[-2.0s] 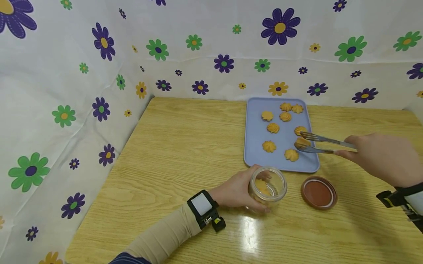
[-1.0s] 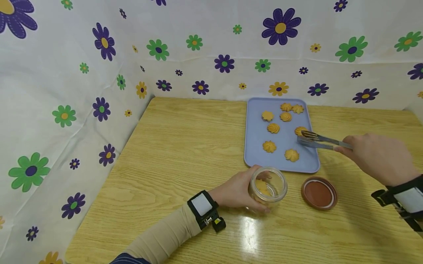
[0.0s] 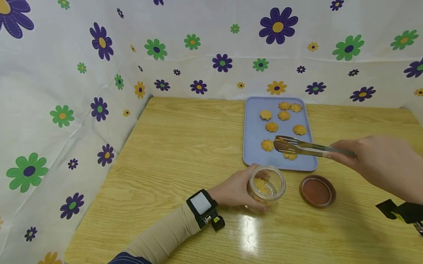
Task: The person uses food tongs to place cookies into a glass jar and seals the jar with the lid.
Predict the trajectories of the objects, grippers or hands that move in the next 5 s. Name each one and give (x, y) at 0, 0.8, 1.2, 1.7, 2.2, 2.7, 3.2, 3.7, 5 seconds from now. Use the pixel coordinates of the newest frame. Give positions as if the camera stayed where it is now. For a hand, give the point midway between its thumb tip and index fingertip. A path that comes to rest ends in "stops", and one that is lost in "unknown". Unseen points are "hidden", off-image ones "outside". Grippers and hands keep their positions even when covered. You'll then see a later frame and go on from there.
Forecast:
metal food tongs: (315, 150) (306, 176) (305, 177) (307, 176) (323, 148) (326, 147) (321, 154) (319, 155) (325, 150)
flower-shaped cookie: (283, 145) (267, 176) (263, 185) (271, 188) stops
right hand: (315, 153) (312, 179) (314, 182) (312, 180) (322, 150) (326, 148) (319, 157) (317, 157) (323, 151)

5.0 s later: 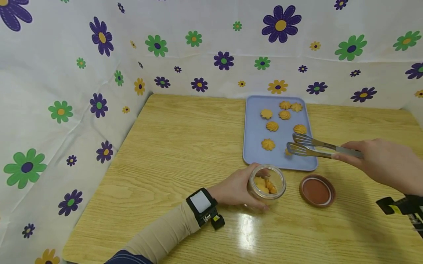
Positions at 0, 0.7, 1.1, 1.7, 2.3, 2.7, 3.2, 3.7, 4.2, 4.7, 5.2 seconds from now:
metal food tongs: (326, 150) (326, 148) (333, 144) (329, 158) (324, 173) (323, 176) (322, 178) (322, 178) (324, 165) (311, 143) (298, 146)
flower-shaped cookie: (291, 150) (292, 148) (293, 143) (278, 153) (274, 172) (273, 174) (273, 176) (265, 184) stops
right hand: (324, 152) (325, 150) (332, 144) (329, 156) (321, 171) (321, 173) (320, 174) (320, 175) (323, 163) (309, 146) (294, 150)

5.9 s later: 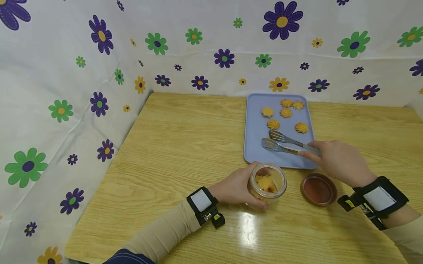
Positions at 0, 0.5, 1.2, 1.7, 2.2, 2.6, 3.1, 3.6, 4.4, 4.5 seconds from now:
metal food tongs: (295, 147) (302, 144) (325, 143) (322, 169) (314, 177) (310, 176) (310, 174) (325, 147) (330, 131) (329, 131)
flower-shaped cookie: (270, 143) (275, 140) (280, 134) (274, 165) (269, 176) (266, 176) (266, 183) stops
right hand: (293, 151) (298, 147) (324, 145) (321, 167) (313, 176) (307, 178) (308, 176) (324, 148) (324, 137) (324, 137)

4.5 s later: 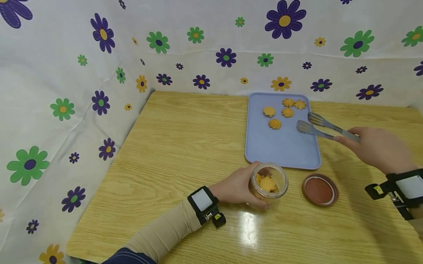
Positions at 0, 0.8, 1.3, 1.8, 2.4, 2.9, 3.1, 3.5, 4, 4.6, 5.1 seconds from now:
metal food tongs: (331, 131) (326, 134) (332, 130) (341, 133) (324, 174) (316, 181) (318, 180) (319, 181) (329, 148) (312, 111) (294, 109)
flower-shaped cookie: (304, 127) (303, 128) (303, 122) (296, 121) (275, 169) (273, 179) (274, 178) (267, 183) stops
right hand: (326, 137) (322, 139) (328, 136) (340, 135) (323, 172) (316, 180) (318, 179) (319, 179) (328, 148) (306, 118) (290, 114)

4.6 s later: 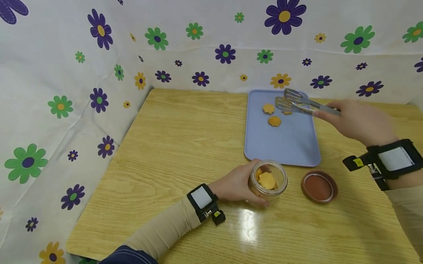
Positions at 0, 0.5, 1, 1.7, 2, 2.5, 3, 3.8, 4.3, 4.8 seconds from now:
metal food tongs: (311, 108) (293, 106) (290, 108) (287, 112) (291, 110) (314, 125) (315, 168) (308, 176) (313, 159) (315, 119)
flower-shaped cookie: (268, 109) (268, 109) (266, 109) (268, 110) (271, 106) (280, 118) (274, 163) (270, 174) (266, 179) (266, 179)
right hand: (306, 115) (290, 111) (286, 117) (282, 120) (286, 118) (313, 133) (314, 167) (306, 179) (313, 162) (314, 124)

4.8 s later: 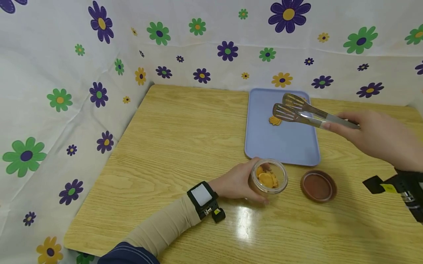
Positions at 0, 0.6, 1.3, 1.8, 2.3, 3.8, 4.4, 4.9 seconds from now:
metal food tongs: (317, 118) (302, 123) (300, 124) (304, 123) (307, 120) (317, 132) (315, 169) (315, 170)
flower-shaped cookie: (275, 120) (275, 120) (276, 119) (279, 117) (275, 116) (278, 127) (272, 166) (267, 178)
right hand: (316, 123) (299, 127) (296, 129) (300, 130) (301, 128) (315, 138) (315, 170) (313, 171)

